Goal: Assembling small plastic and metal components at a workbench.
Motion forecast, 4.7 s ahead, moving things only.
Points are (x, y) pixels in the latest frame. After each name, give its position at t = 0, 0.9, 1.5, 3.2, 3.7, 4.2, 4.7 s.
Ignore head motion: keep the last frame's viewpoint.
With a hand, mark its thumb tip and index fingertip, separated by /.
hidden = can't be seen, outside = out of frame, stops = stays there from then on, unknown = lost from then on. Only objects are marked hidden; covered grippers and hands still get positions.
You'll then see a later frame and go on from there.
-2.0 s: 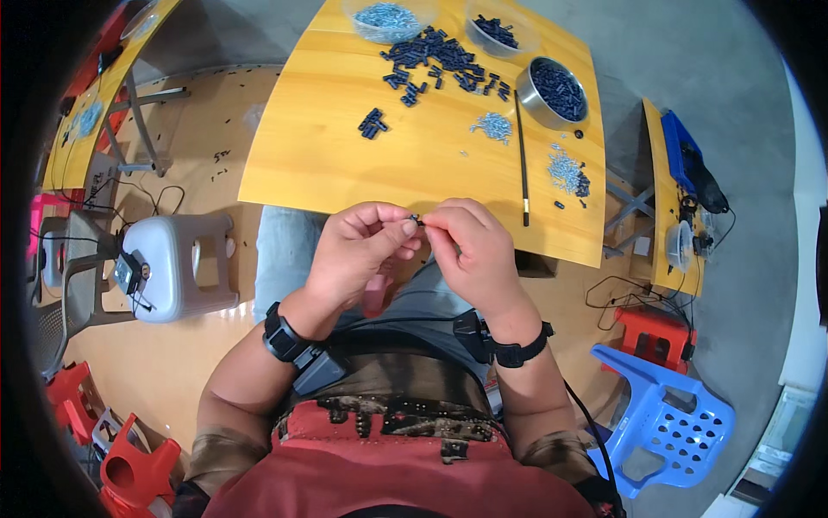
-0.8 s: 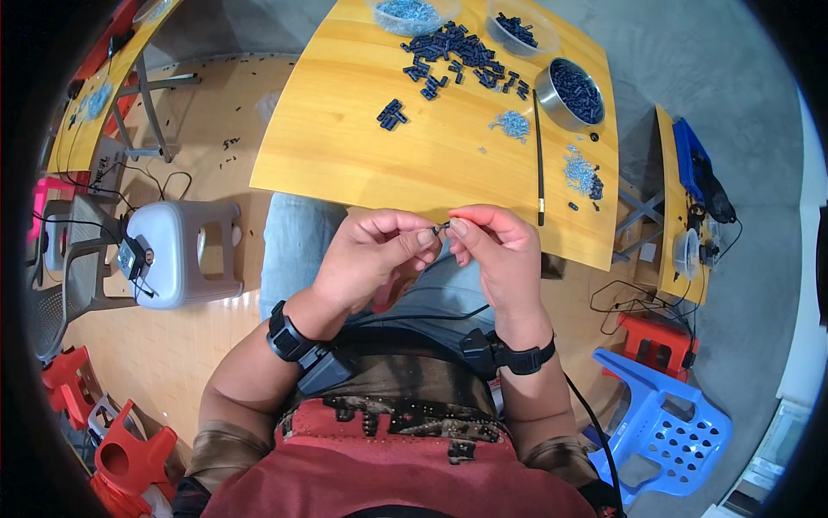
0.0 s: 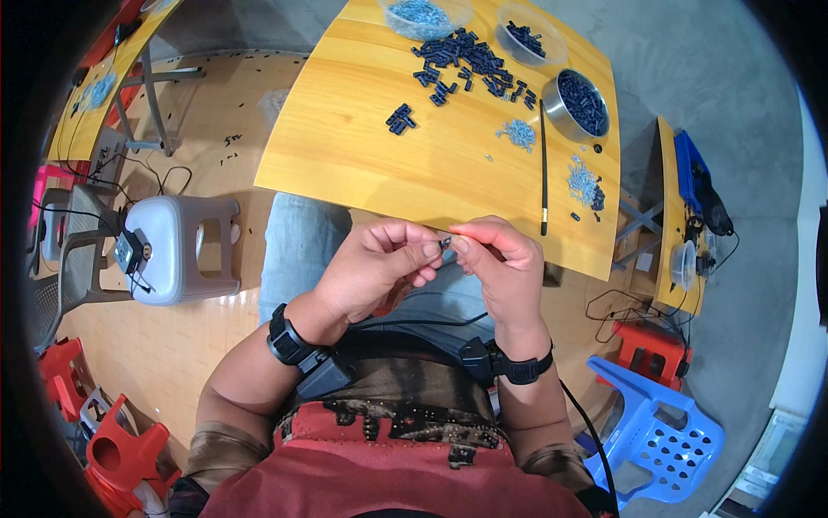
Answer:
left hand: (430, 247)/(437, 251) (423, 244)/(430, 252) (427, 237)/(442, 247) (431, 248)/(438, 250) (440, 251)/(439, 255) (444, 259)/(441, 269) (437, 237)/(441, 247)
right hand: (454, 248)/(455, 233) (437, 247)/(434, 236) (434, 262)/(442, 229) (441, 264)/(449, 238) (446, 267)/(449, 246) (453, 256)/(455, 252) (452, 254)/(457, 245)

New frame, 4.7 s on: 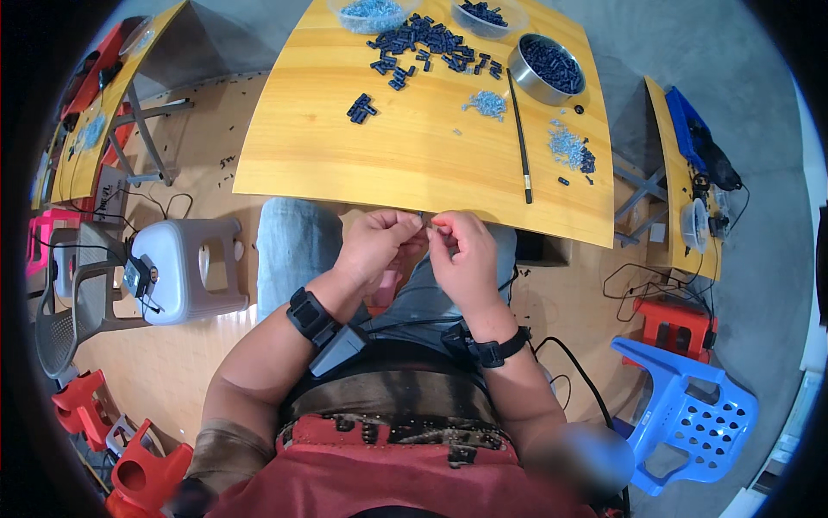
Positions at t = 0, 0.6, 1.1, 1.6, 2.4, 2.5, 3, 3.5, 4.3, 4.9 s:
small dark navy plastic housing: (426, 225) (431, 234) (432, 230) (448, 248) hidden hidden hidden hidden hidden hidden
small dark navy plastic housing: (370, 110) (370, 110) (370, 110) (370, 110) (370, 110) (370, 110) (370, 110) (371, 109) (403, 145) (415, 140)
left hand: (416, 219)/(422, 230) (418, 217)/(426, 226) (418, 219)/(426, 229) (429, 236)/(436, 252) outside outside (91, 434)/(153, 461) (314, 118)/(331, 121) (391, 143)/(395, 152) (400, 152)/(404, 151)
right hand: (431, 235)/(436, 225) (424, 238)/(435, 233) (429, 235)/(439, 233) (444, 263)/(449, 247) (489, 255)/(488, 253) (473, 214)/(474, 212) (382, 125)/(386, 118) (378, 121)/(383, 120) (403, 157)/(404, 134) (417, 158)/(416, 139)

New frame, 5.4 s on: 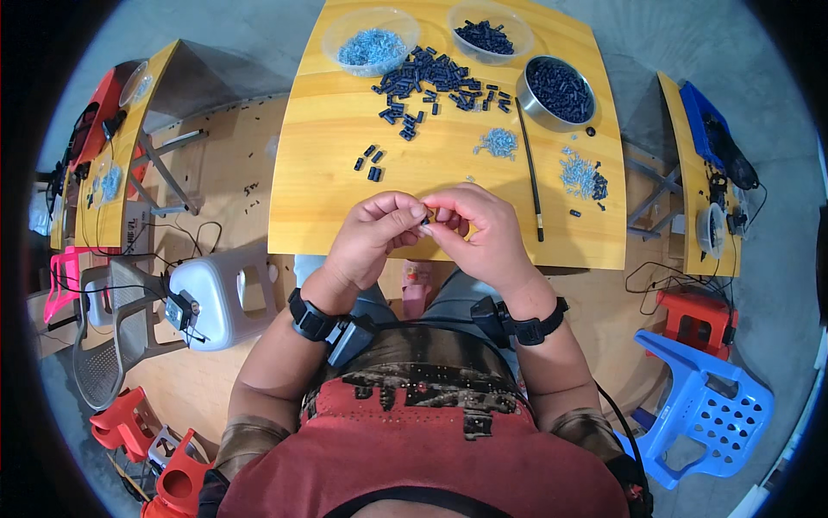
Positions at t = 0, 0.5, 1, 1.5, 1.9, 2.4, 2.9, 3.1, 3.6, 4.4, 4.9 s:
small dark navy plastic housing: (426, 219) (426, 219) (430, 214) (418, 207) (419, 208) (427, 221) (432, 240) (433, 243) (426, 239) (430, 227) (437, 221)
tiny light blue insert: (471, 179) (471, 179) (471, 179) (471, 179) (471, 179) (457, 196) (446, 212) (441, 218) (428, 237) hidden hidden
left hand: (415, 209)/(420, 213) (409, 215)/(417, 221) (418, 219)/(424, 221) (407, 213)/(414, 213) (408, 216)/(415, 212) (419, 227)/(424, 224) (427, 243)/(431, 241) (427, 246)/(430, 244) (424, 241)/(426, 238) (419, 226)/(425, 229) (423, 221)/(430, 227)
right hand: (432, 229)/(429, 211) (434, 227)/(434, 218) (440, 220)/(440, 215) (478, 156)/(480, 156) (472, 187)/(474, 185) (465, 199)/(466, 197) (445, 245)/(441, 237) (449, 253)/(442, 241) (440, 249)/(429, 232) (432, 244)/(438, 224) (437, 236)/(443, 216)

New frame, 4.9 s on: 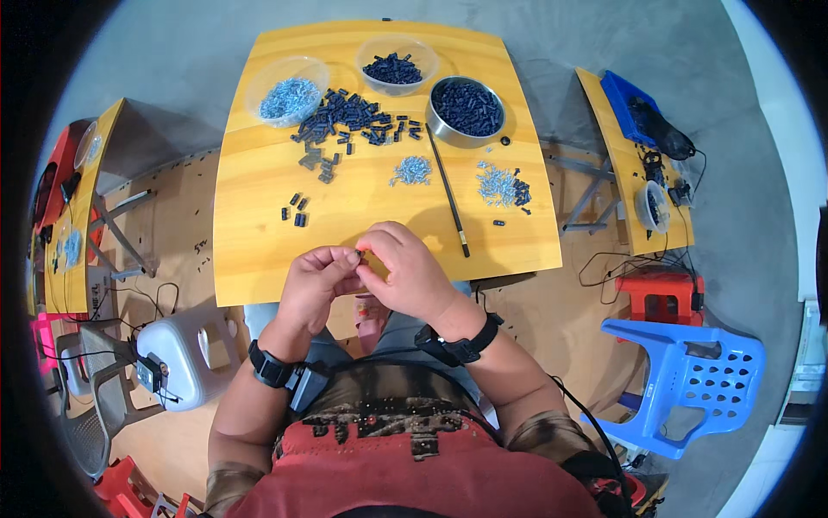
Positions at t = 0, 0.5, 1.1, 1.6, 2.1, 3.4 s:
right hand: (363, 269)/(364, 249) (404, 212)/(407, 198) (468, 123)/(459, 121) (471, 116)/(469, 115) (486, 117)/(486, 108) (458, 125)/(453, 114)

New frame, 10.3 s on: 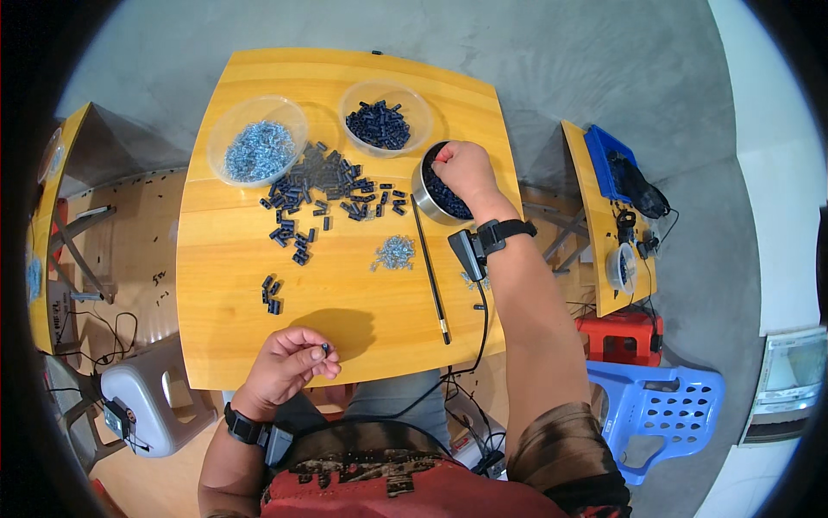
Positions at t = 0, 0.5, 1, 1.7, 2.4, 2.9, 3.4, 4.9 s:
right hand: (436, 169)/(439, 166) (445, 175)/(444, 169) (451, 167)/(453, 166) (444, 167)/(444, 165) (452, 154)/(451, 161) (453, 175)/(452, 172) (437, 189)/(440, 180) (454, 186)/(453, 177)

